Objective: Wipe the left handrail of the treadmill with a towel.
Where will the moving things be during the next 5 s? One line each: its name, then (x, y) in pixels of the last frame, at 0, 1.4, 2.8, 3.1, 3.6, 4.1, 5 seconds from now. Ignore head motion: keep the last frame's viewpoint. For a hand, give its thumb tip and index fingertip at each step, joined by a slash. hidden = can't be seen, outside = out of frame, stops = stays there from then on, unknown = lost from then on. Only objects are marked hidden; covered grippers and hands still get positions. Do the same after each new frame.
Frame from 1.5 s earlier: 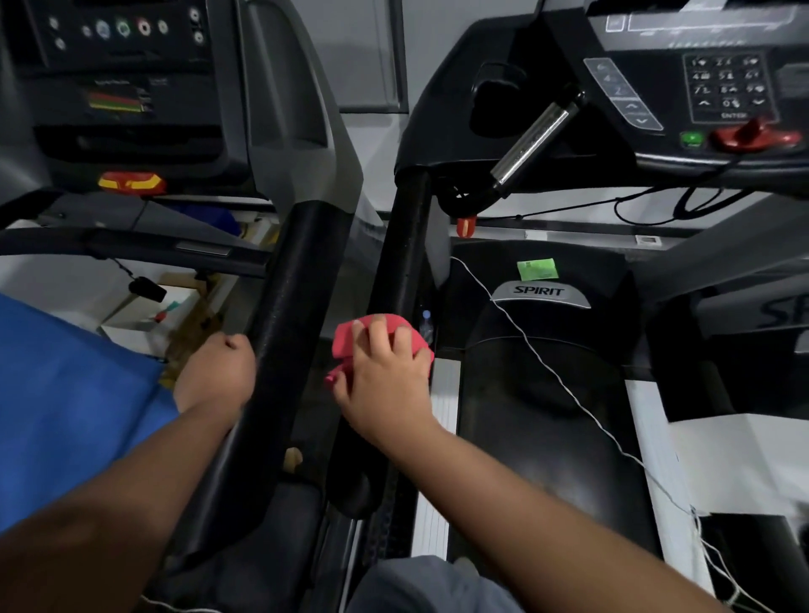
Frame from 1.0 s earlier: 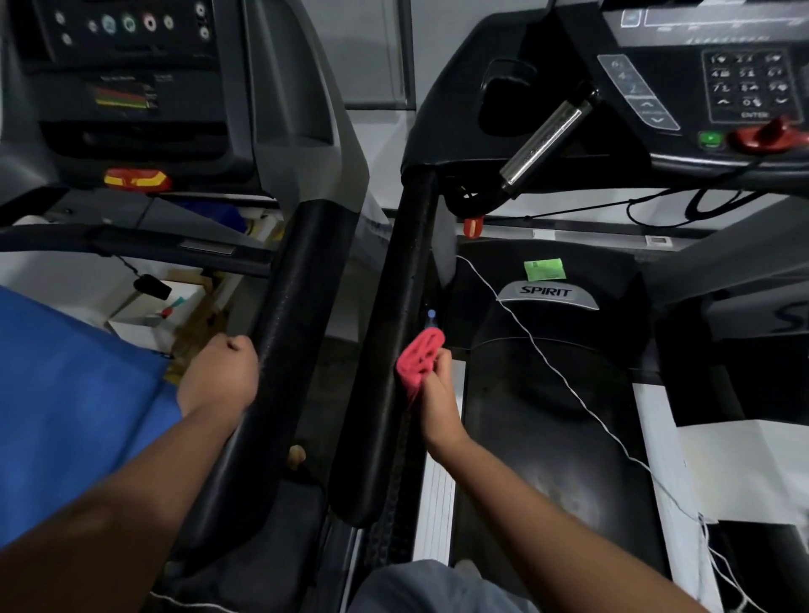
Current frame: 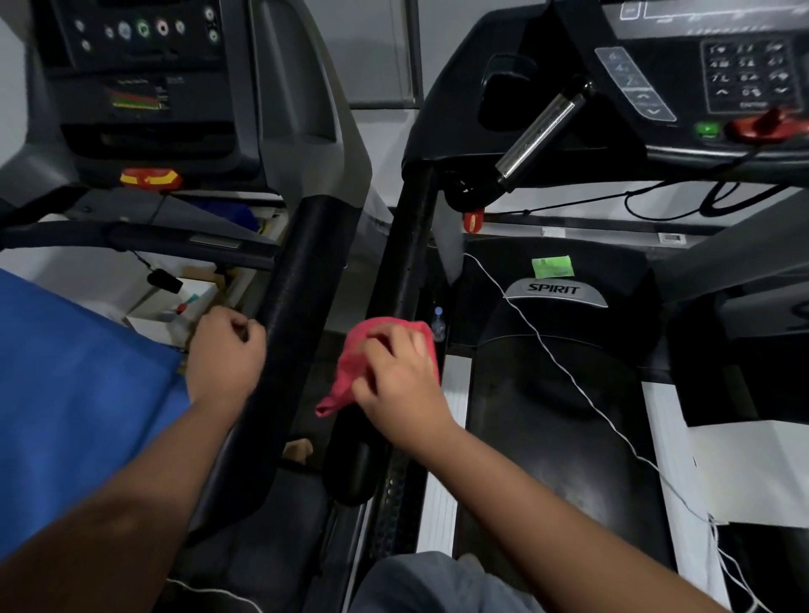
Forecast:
pink towel: (377, 351) (395, 346) (390, 337) (396, 340) (396, 367) (392, 350) (403, 316)
left hand: (250, 320)/(245, 324) (408, 358)/(371, 328) (407, 329)/(364, 322) (420, 362)/(374, 322) (363, 333)/(362, 324) (358, 335)/(357, 348) (358, 335)/(358, 350)
right hand: (358, 373)/(354, 355) (346, 427)/(343, 395) (339, 425)/(380, 374) (432, 359)/(438, 339) (397, 306)/(414, 315) (390, 329)/(418, 313) (399, 304)/(401, 311)

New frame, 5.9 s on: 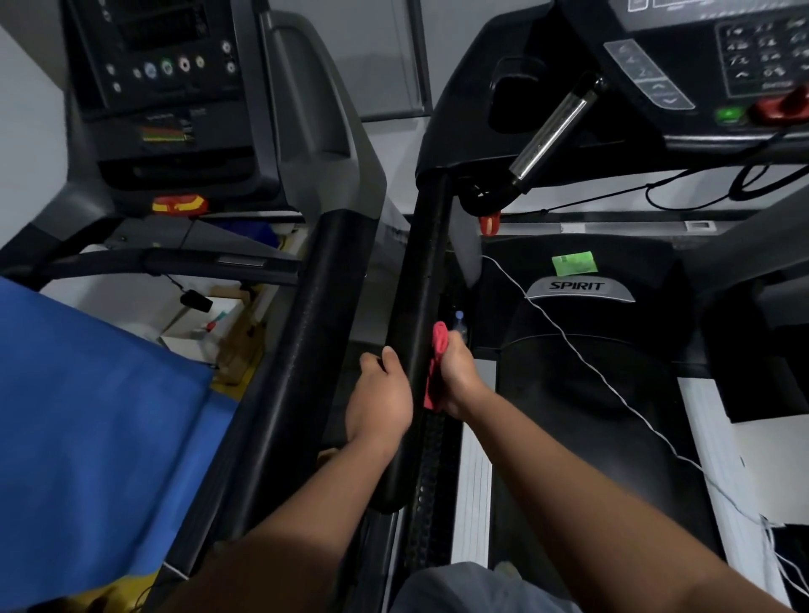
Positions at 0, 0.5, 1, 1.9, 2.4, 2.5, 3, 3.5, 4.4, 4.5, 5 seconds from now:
pink towel: (437, 356) (425, 336) (423, 354) (395, 331) (443, 348) (452, 359) (444, 323) (447, 340) (442, 330) (440, 315) (430, 346)
left hand: (381, 345)/(380, 359) (383, 344)/(380, 359) (383, 345)/(380, 360) (363, 357)/(373, 348) (301, 308)/(284, 337) (299, 309)/(281, 339) (302, 311)/(277, 335) (301, 311)/(275, 334) (302, 307)/(273, 327) stops
right hand: (428, 334)/(421, 362) (433, 323)/(426, 327) (418, 335)/(428, 334) (391, 322)/(403, 293) (381, 348)/(382, 334) (369, 360)/(370, 343) (375, 327)/(385, 328) (369, 347)/(378, 348) (360, 365)/(379, 363) (360, 330)/(370, 332) (344, 389)/(368, 394)

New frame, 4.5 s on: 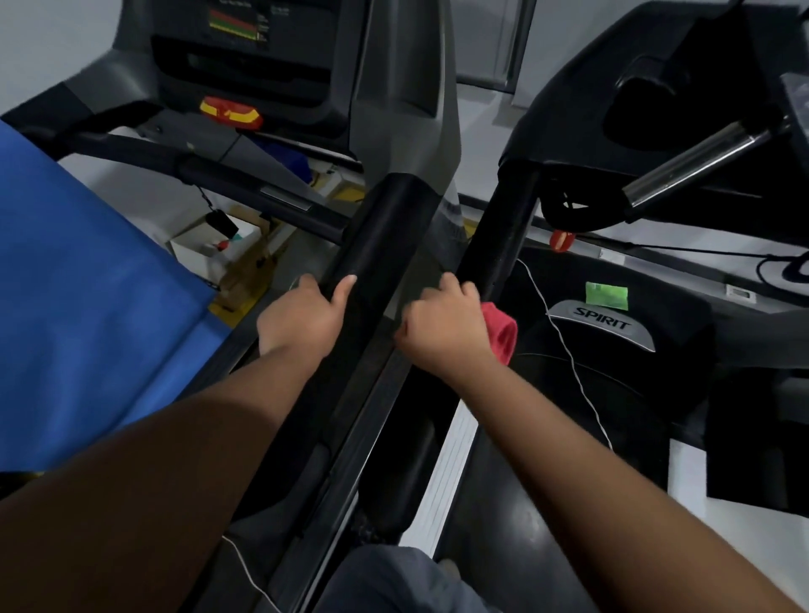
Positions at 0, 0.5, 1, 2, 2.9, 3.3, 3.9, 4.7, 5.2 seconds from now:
pink towel: (494, 331) (480, 366) (467, 390) (486, 326) (500, 330) (496, 329) (493, 373) (494, 380) (462, 397)
right hand: (402, 321)/(410, 323) (374, 385)/(394, 394) (369, 376)/(373, 361) (490, 329)/(491, 322) (492, 335)/(493, 317) (489, 337)/(492, 324) (401, 334)/(415, 302) (394, 384)/(404, 342) (360, 424)/(371, 415)

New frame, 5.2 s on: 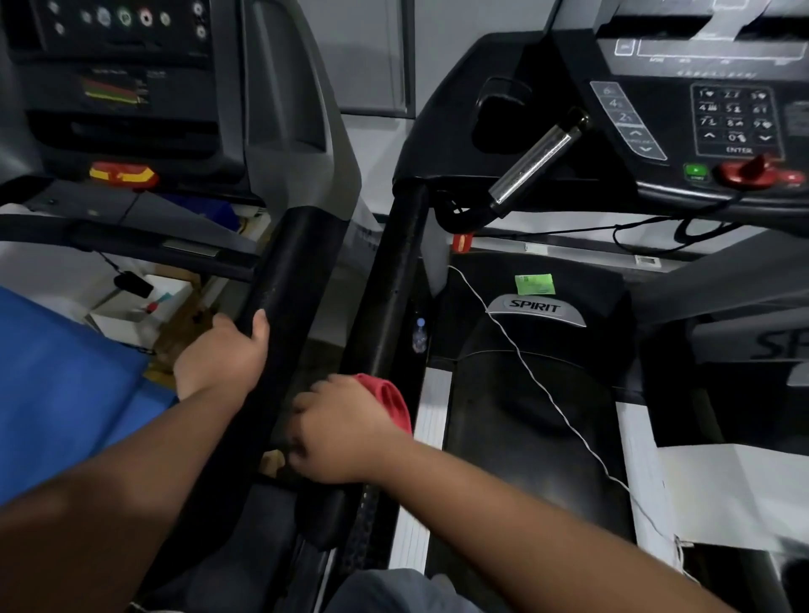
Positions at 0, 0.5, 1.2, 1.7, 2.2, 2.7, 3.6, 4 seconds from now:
pink towel: (384, 401) (378, 389) (372, 339) (376, 322) (392, 347) (356, 353) (352, 335) (407, 315)
right hand: (286, 450)/(299, 439) (283, 421)/(294, 402) (322, 354)/(324, 329) (337, 339)/(338, 330) (305, 364)/(319, 375) (304, 379)/(300, 347) (356, 348)/(348, 335) (323, 331)/(332, 339)

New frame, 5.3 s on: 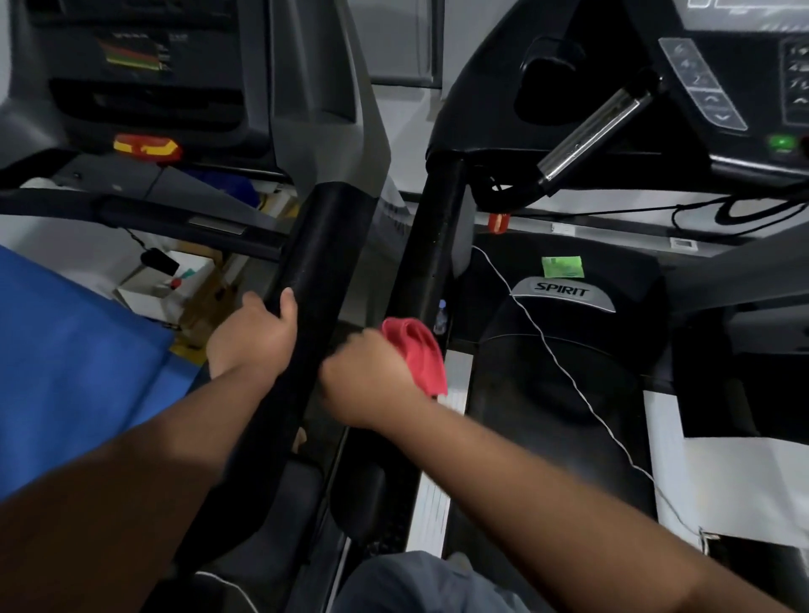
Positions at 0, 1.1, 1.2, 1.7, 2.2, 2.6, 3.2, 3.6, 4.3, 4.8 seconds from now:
pink towel: (415, 353) (399, 319) (410, 309) (411, 302) (445, 313) (460, 336) (429, 323) (424, 304) (425, 339) (421, 315)
right hand: (316, 383)/(333, 379) (410, 330)/(402, 305) (430, 327)/(418, 296) (438, 320)/(418, 299) (440, 327)/(442, 303) (381, 316)/(399, 302) (358, 314)/(365, 302) (362, 316)/(366, 310) (340, 357)/(347, 347) (354, 306)/(357, 299)

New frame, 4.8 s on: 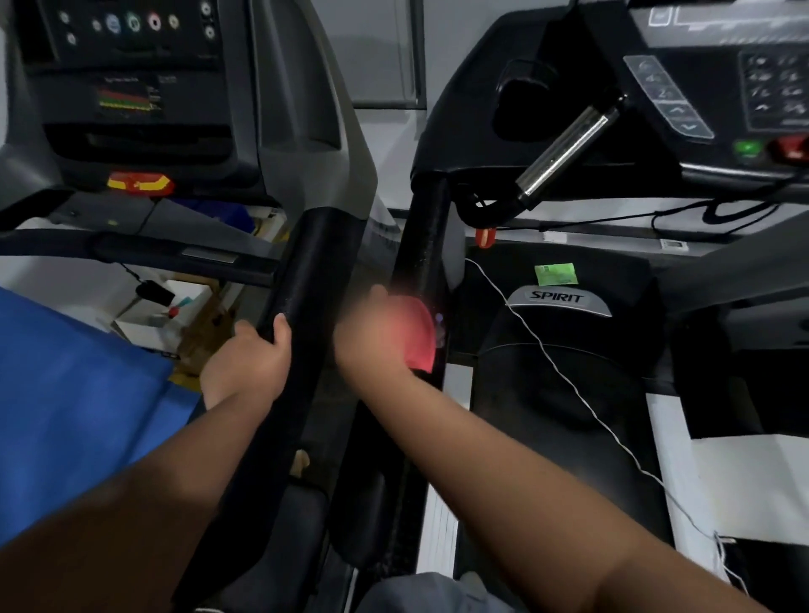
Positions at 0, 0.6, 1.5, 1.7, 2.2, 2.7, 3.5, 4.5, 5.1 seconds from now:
pink towel: (412, 332) (419, 323) (401, 330) (411, 347) (400, 314) (415, 321) (441, 317) (386, 303) (436, 309)
right hand: (345, 328)/(349, 320) (353, 324)/(356, 320) (339, 354)/(344, 354) (337, 379)/(342, 365) (426, 321)/(406, 295) (436, 331)/(424, 312) (434, 329)/(435, 301) (403, 310)/(395, 278) (360, 306)/(356, 283)

